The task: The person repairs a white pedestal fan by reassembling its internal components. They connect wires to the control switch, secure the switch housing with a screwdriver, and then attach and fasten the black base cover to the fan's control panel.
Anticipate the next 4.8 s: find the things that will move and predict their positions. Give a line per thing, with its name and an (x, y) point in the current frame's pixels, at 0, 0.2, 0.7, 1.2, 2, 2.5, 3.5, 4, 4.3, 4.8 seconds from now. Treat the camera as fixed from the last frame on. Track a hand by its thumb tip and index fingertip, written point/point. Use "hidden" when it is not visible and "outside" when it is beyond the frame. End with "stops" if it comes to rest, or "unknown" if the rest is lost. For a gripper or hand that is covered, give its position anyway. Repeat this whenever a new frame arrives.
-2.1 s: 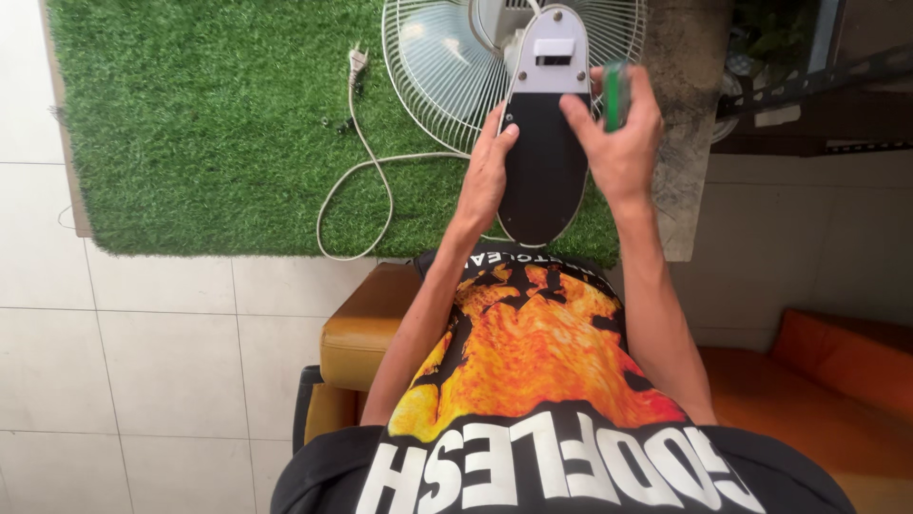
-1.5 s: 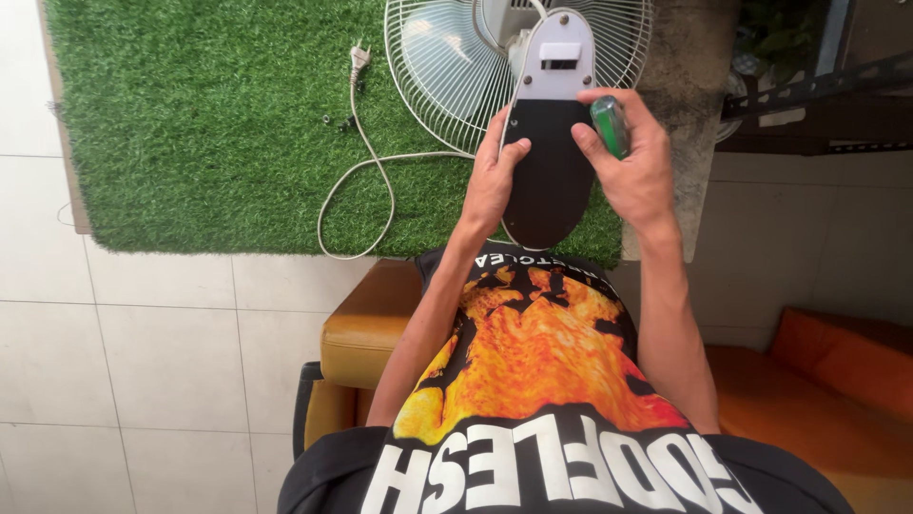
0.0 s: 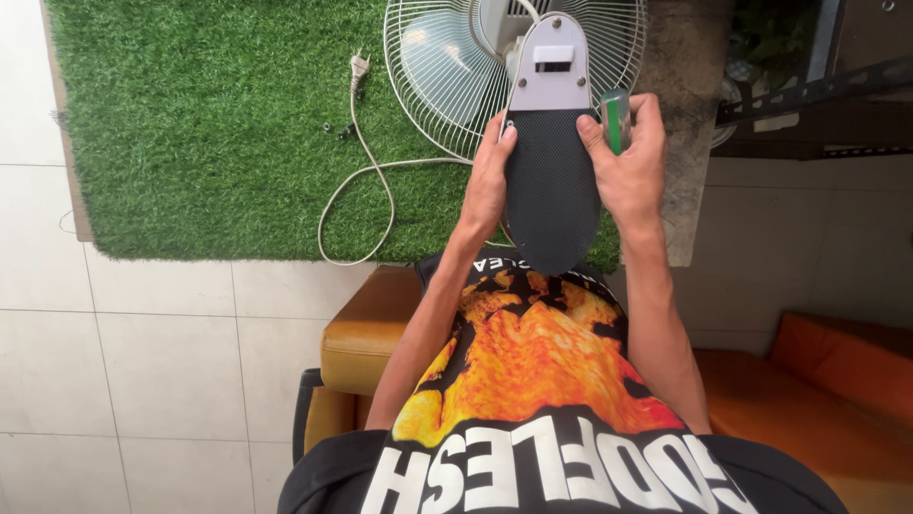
green-handled screwdriver: (615, 127) (612, 130) (614, 129) (619, 131) (630, 148) (607, 152) (608, 143) (609, 138) stops
left hand: (510, 134)/(519, 114) (510, 133)/(523, 116) (513, 111)/(512, 115) (543, 112)/(523, 47) (533, 136)/(513, 93) (523, 132)/(509, 97) (534, 142)/(511, 95) (539, 141)/(512, 86) (541, 147)/(513, 90) (543, 150)/(512, 89)
right hand: (578, 118)/(611, 123) (578, 119)/(611, 126) (583, 113)/(614, 125) (591, 120)/(624, 127) (599, 141)/(617, 140) (571, 143)/(578, 148) (570, 133)/(576, 143) (572, 134)/(578, 137) stops

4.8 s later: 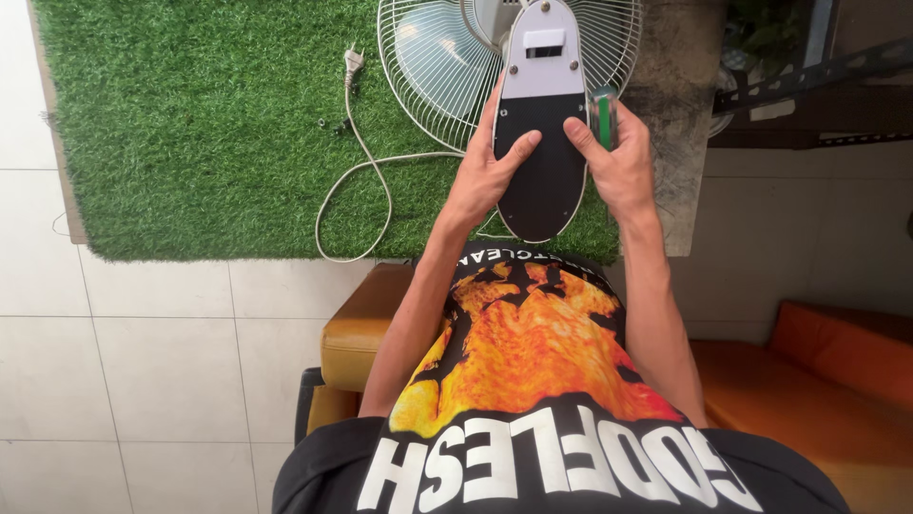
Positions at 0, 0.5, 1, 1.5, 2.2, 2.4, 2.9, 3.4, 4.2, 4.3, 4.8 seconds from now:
white electric fan: (519, 43) (519, 44) (523, 37) (521, 57) (492, 40) (491, 30) (493, 44) (501, 45) (489, 29) (490, 27) (475, 24)
black base cover: (539, 166) (540, 163) (541, 168) (534, 191) (515, 167) (519, 155) (523, 171) (530, 171) (498, 163) (498, 163) (489, 164)
green-handled screwdriver: (605, 123) (604, 121) (604, 128) (622, 135) (578, 121) (580, 112) (580, 124) (588, 122) (558, 117) (559, 117) (549, 115)
small screw with black rubber foot: hidden hidden hidden hidden hidden hidden hidden (339, 130) (450, 103) (454, 105) (468, 116)
left hand: (537, 138)/(504, 77) (536, 135)/(505, 74) (535, 133)/(511, 74) (533, 159)/(520, 111) (402, 119)/(411, 112) (330, 138)/(323, 133) (332, 137)/(326, 121) (343, 133)/(337, 130) (456, 115)/(446, 94) (454, 118)/(446, 103) (473, 132)/(463, 111)
right hand: (567, 121)/(575, 123) (570, 115)/(578, 133) (571, 121)/(573, 122) (582, 133)/(589, 126) (536, 133)/(541, 119) (539, 123)/(545, 111) (541, 135)/(549, 122) (549, 134)/(557, 120) (517, 127)/(522, 115) (516, 127)/(521, 116) (504, 134)/(509, 115)

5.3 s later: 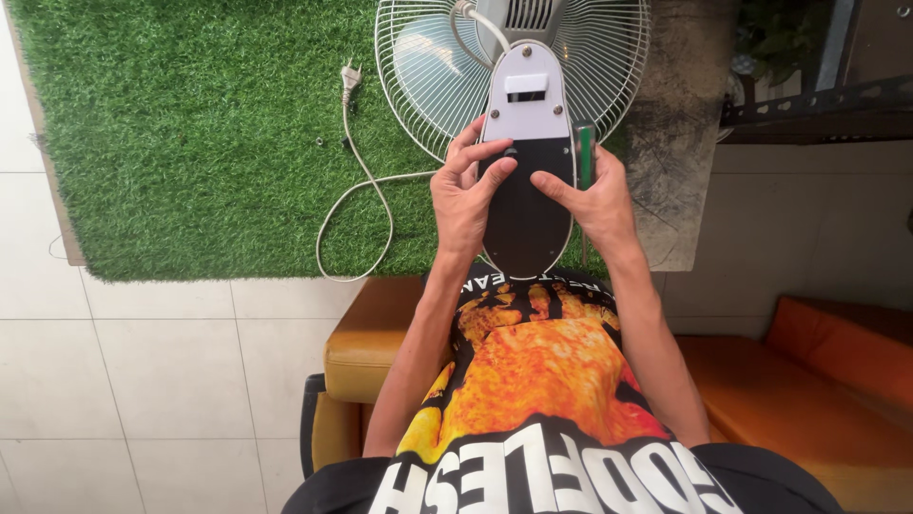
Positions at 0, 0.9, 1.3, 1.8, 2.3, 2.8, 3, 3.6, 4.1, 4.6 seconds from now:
green-handled screwdriver: (585, 160) (599, 158) (602, 156) (639, 161) (563, 161) (567, 162) (564, 167) (554, 173) (561, 172) (545, 178)
right hand: (539, 177)/(548, 150) (558, 167)/(562, 158) (559, 165)/(564, 155) (577, 154)/(593, 140) (526, 162)/(532, 139) (528, 164)/(536, 153) (529, 165)/(534, 149) (527, 168)/(536, 152) (533, 165)/(540, 155) (520, 167)/(542, 157)

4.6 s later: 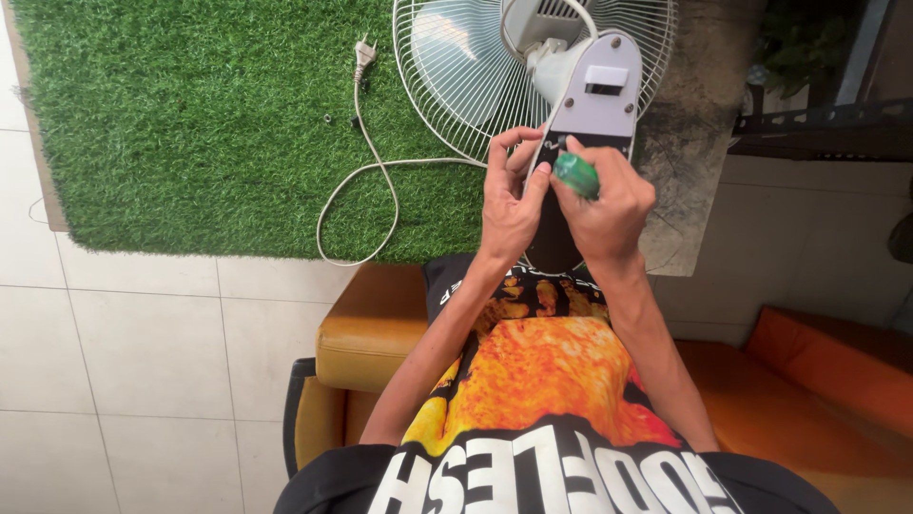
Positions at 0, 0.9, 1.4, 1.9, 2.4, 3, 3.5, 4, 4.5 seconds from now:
black base cover: (556, 208) (559, 215) (558, 214) (558, 215) (565, 208) (562, 210) (566, 208) (571, 202) (580, 201)
green-handled screwdriver: (576, 176) (569, 191) (573, 190) (566, 192) (571, 167) (572, 154) (582, 165) (628, 154) (730, 164)
left hand: (546, 165)/(533, 133) (547, 164)/(547, 148) (546, 164)/(531, 138) (548, 164)/(534, 138) (544, 165)/(535, 140) (545, 173)/(546, 134) (547, 166)/(536, 136) (546, 164)/(547, 135) (556, 160)/(555, 131)
right hand: (551, 162)/(575, 153) (559, 164)/(564, 144) (553, 162)/(569, 160) (552, 166)/(566, 159) (565, 165)/(562, 140) (535, 152)/(576, 140) (561, 167)/(566, 139) (585, 149)/(611, 139) (720, 176)/(745, 130)

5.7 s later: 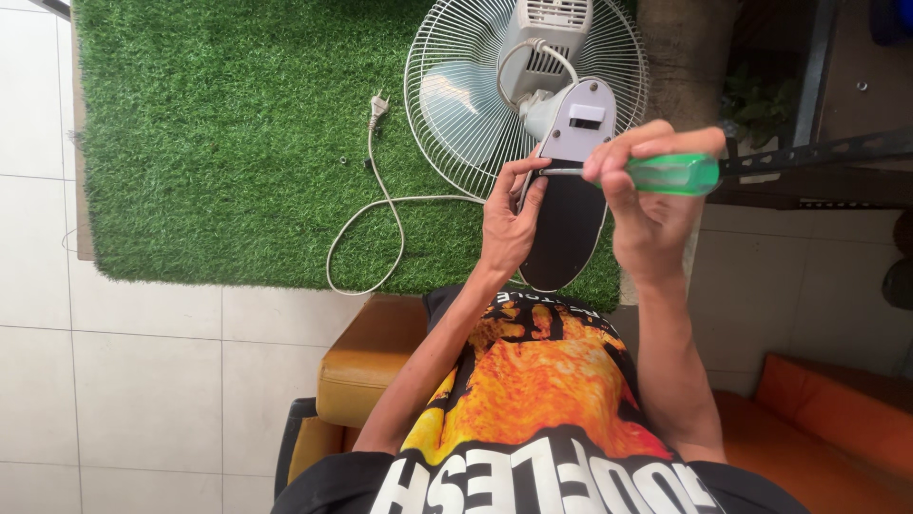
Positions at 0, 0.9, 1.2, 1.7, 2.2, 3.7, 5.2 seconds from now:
white electric fan: (536, 109) (547, 118) (546, 120) (550, 107) (545, 104) (552, 102) (550, 96)
green-handled screwdriver: (649, 174) (636, 171) (611, 191) (631, 184) (615, 161) (623, 147) (614, 152)
left hand: (543, 182)/(546, 165) (551, 177)/(554, 158) (548, 174)/(552, 157) (544, 170)/(550, 151) (542, 164)/(550, 146) stops
right hand: (613, 171)/(643, 155) (611, 163)/(632, 129) (586, 193)/(617, 160) (595, 178)/(622, 141) (592, 174)/(622, 112) (602, 155)/(616, 116) (588, 166)/(586, 130)

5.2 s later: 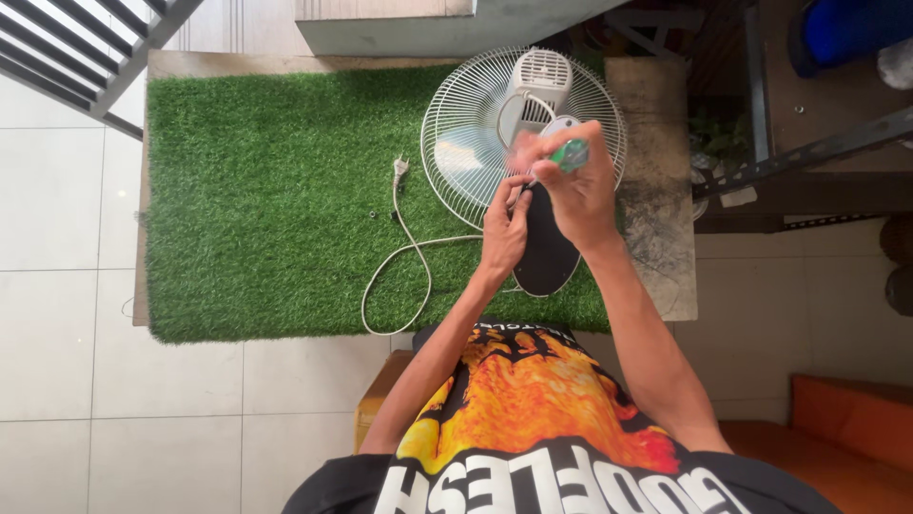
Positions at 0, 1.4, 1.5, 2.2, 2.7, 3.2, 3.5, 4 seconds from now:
white electric fan: (525, 143) (524, 146) (524, 145) (527, 149) (522, 156) (515, 156) (503, 159) (494, 159)
black base cover: (546, 240) (543, 238) (543, 234) (542, 238) (538, 240) (533, 252) (524, 256) (511, 255)
green-handled screwdriver: (565, 158) (575, 165) (567, 151) (657, 186) (600, 210) (585, 184) (566, 174) (556, 172)
left hand: (528, 196)/(531, 183) (523, 193)/(528, 181) (523, 192)/(528, 180) (517, 193)/(516, 177) (516, 200)/(510, 184) (500, 211)/(499, 195) (492, 216)/(494, 200) (372, 236)/(371, 233)
right hand: (545, 169)/(543, 148) (549, 163)/(568, 140) (558, 159)/(557, 130) (650, 152)/(663, 170) (578, 196)/(578, 208) (560, 173)/(559, 183) (539, 158)/(539, 156) (528, 159)/(527, 157)

